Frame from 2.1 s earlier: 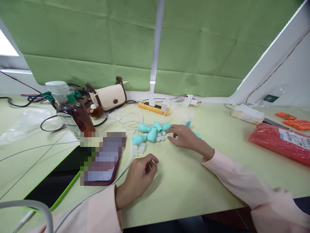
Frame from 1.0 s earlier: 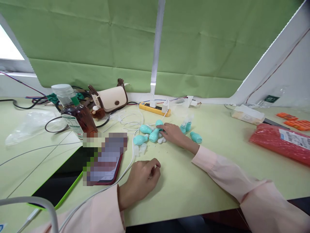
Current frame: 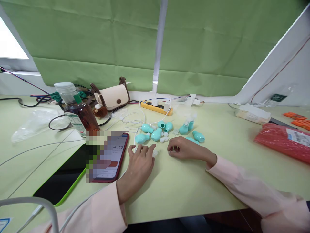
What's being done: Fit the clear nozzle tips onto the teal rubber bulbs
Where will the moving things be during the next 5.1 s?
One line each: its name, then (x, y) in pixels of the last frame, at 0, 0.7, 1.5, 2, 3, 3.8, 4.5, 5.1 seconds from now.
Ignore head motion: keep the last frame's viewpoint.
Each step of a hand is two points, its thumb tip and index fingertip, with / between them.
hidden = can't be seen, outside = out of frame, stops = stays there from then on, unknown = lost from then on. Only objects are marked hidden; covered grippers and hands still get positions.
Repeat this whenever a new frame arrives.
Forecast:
teal rubber bulb: (162, 125) (162, 125) (162, 125) (162, 125) (162, 125) (162, 125) (181, 157) (180, 166)
clear plastic connector: (154, 153) (158, 159) (161, 163) (161, 163) (164, 163) (162, 160) (156, 154) (162, 164)
small white valve cap: hidden (163, 154) (165, 162) (164, 163) (163, 162) (166, 166) (160, 152) hidden
left hand: (148, 156)/(155, 146) (157, 160)/(158, 153) (166, 165)/(164, 158) (166, 166)/(162, 161) (168, 169)/(167, 159) (167, 163)/(167, 158) (163, 159)/(160, 151) (167, 167)/(167, 162)
right hand: (171, 152)/(168, 153) (163, 155)/(162, 154) (168, 166)/(165, 164) (168, 168)/(164, 165) (167, 170)/(165, 162) (164, 128)/(159, 122) (173, 162)/(170, 153) (172, 173)/(173, 166)

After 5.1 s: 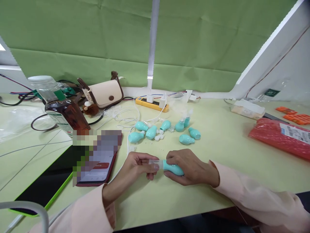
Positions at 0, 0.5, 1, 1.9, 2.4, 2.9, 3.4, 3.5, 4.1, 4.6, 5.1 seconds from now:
teal rubber bulb: (173, 168) (174, 165) (173, 164) (174, 164) (172, 163) (172, 165) (141, 168) (142, 172) (145, 167) (145, 167) (145, 171)
clear plastic connector: (155, 165) (156, 166) (159, 168) (156, 165) (155, 166) (158, 168) (139, 149) (146, 153) (154, 160) (154, 162) (154, 166)
translucent white nozzle tip: hidden hidden hidden hidden hidden hidden (157, 137) (158, 137) (162, 158) (161, 160) (159, 163)
small white valve cap: hidden hidden hidden hidden hidden hidden (135, 150) (143, 153) (153, 159) (153, 161) (153, 165)
left hand: (160, 168)/(161, 163) (162, 170)/(162, 161) (159, 172)/(166, 166) (162, 169)/(161, 160) (161, 170)/(162, 164) (165, 179)/(164, 161) (146, 149)/(150, 151) (151, 154)/(153, 153) (159, 164)/(160, 163) (160, 166)/(161, 167) (158, 168)/(159, 168)
right hand: (167, 174)/(167, 166) (167, 176)/(167, 160) (169, 175)/(166, 160) (167, 173)/(164, 160) (164, 176)/(163, 163) (169, 173)/(162, 160) (163, 143)/(159, 132) (160, 141)/(157, 134) (166, 164)/(160, 157) (167, 167)/(161, 162) (164, 169)/(159, 165)

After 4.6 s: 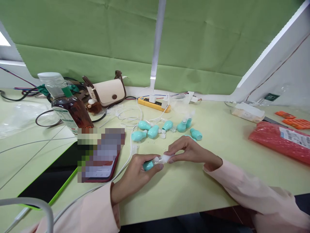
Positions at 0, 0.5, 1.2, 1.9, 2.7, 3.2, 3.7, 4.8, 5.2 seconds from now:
teal rubber bulb: (148, 166) (149, 169) (177, 124) (175, 118) stops
clear plastic connector: (157, 161) (157, 165) (184, 110) (177, 110) stops
translucent white nozzle tip: (165, 159) (163, 161) (189, 103) (178, 106) stops
left hand: (164, 164)/(165, 166) (161, 167)/(162, 167) (156, 159)/(159, 146) (155, 161)/(161, 161) (158, 156)/(160, 148) (152, 159)/(148, 165) (145, 155)/(148, 155) (148, 146)/(149, 140) (149, 147)/(148, 141)
right hand: (171, 165)/(165, 160) (168, 167)/(162, 163) (188, 100)/(188, 105) (177, 106)/(176, 104) (162, 158)/(160, 153) (172, 135)/(168, 130) (179, 133)/(172, 134) (154, 144)/(152, 139) (154, 144)/(153, 145)

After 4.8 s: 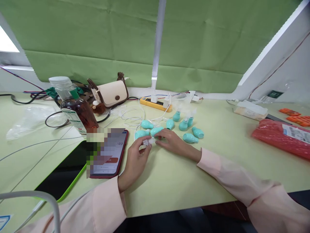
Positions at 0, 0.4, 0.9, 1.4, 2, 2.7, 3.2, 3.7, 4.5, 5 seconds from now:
teal rubber bulb: (156, 131) (156, 131) (156, 131) (156, 131) (156, 131) (156, 131) (156, 131) (156, 131) (180, 147) (179, 157)
clear plastic connector: (148, 142) (150, 142) (161, 156) (160, 157) (160, 155) (165, 161) (166, 162) (159, 157) (160, 157) (163, 164)
left hand: (151, 144)/(152, 138) (152, 144)/(151, 139) (165, 159)/(163, 154) (164, 161)/(167, 152) (163, 160)/(165, 151) (164, 165)/(172, 161) (166, 167)/(172, 158) (161, 162)/(162, 155) (163, 160)/(165, 161) (168, 166)/(159, 176)
right hand: (157, 142)/(155, 138) (157, 142)/(156, 143) (169, 156)/(169, 152) (168, 160)/(165, 156) (167, 161)/(164, 154) (166, 163)/(162, 157) (171, 160)/(164, 157) (168, 154)/(165, 139) (182, 154)/(178, 144) (178, 166)/(174, 155)

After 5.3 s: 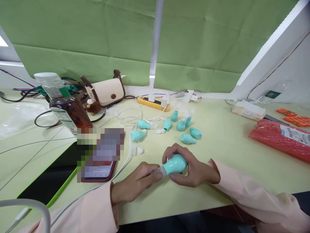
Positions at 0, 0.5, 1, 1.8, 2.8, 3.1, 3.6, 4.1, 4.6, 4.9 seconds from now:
teal rubber bulb: (175, 165) (173, 165) (173, 167) (143, 170) (148, 167) (149, 169) (149, 170) (151, 173) stops
clear plastic connector: (159, 172) (158, 170) (159, 174) (144, 153) (155, 161) (156, 164) (156, 166) (158, 169) (157, 169) (156, 167)
translucent white nozzle tip: (160, 131) (160, 131) (160, 131) (160, 131) (166, 154) (163, 157) (162, 159) (165, 165) (162, 162) (162, 160)
small white valve cap: hidden hidden hidden hidden (155, 163) (156, 165) (156, 167) stops
left hand: (165, 172)/(152, 183) (163, 167)/(152, 181) (165, 175)/(155, 186) (150, 156)/(153, 158) (162, 163)/(156, 172) (163, 165)/(156, 175) (163, 167)/(156, 177) (166, 173)/(161, 180) (162, 169)/(159, 176) (163, 169)/(160, 178)
right hand: (173, 176)/(170, 162) (167, 172)/(166, 165) (170, 181)/(166, 169) (163, 145)/(161, 131) (168, 154)/(168, 151) (166, 157)/(165, 154) (165, 159)/(163, 155) (170, 171)/(164, 162) (163, 165)/(161, 159) (162, 162)/(162, 157)

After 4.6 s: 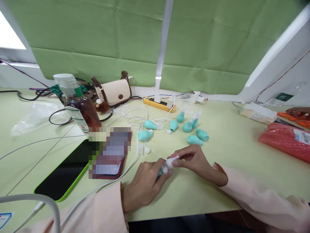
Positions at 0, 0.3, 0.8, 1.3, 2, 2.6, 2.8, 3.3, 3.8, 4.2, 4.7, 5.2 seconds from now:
teal rubber bulb: (160, 173) (159, 172) (159, 175) (160, 174) (158, 173) (216, 125) (208, 128) stops
clear plastic connector: (165, 168) (165, 167) (166, 171) (165, 170) (165, 168) (224, 118) (215, 120) stops
clear plastic connector: (141, 150) (141, 150) (141, 150) (141, 150) (141, 150) (141, 150) (141, 150) (141, 150) (141, 150) (141, 150) (141, 150) (164, 157)
translucent white nozzle tip: (171, 162) (171, 160) (174, 167) (172, 165) (173, 163) (228, 113) (218, 117) (215, 117) (218, 117) stops
left hand: (170, 169)/(167, 175) (172, 168)/(168, 178) (175, 175)/(168, 184) (169, 173)/(165, 171) (172, 177)/(169, 165) (165, 166)/(171, 160) (165, 167)/(171, 162) (166, 171)/(167, 173) (168, 175)/(167, 179) (168, 176)/(167, 178) (166, 175)/(167, 176) (161, 152)/(157, 139)
right hand: (172, 165)/(169, 158) (171, 162)/(171, 157) (179, 174)/(174, 166) (175, 173)/(171, 166) (176, 165)/(172, 158) (226, 111)/(229, 115) (217, 114)/(220, 117) (215, 115)/(218, 118) (163, 141)/(158, 131) (149, 139)/(146, 130) (140, 159)/(140, 145) (165, 165)/(160, 147)

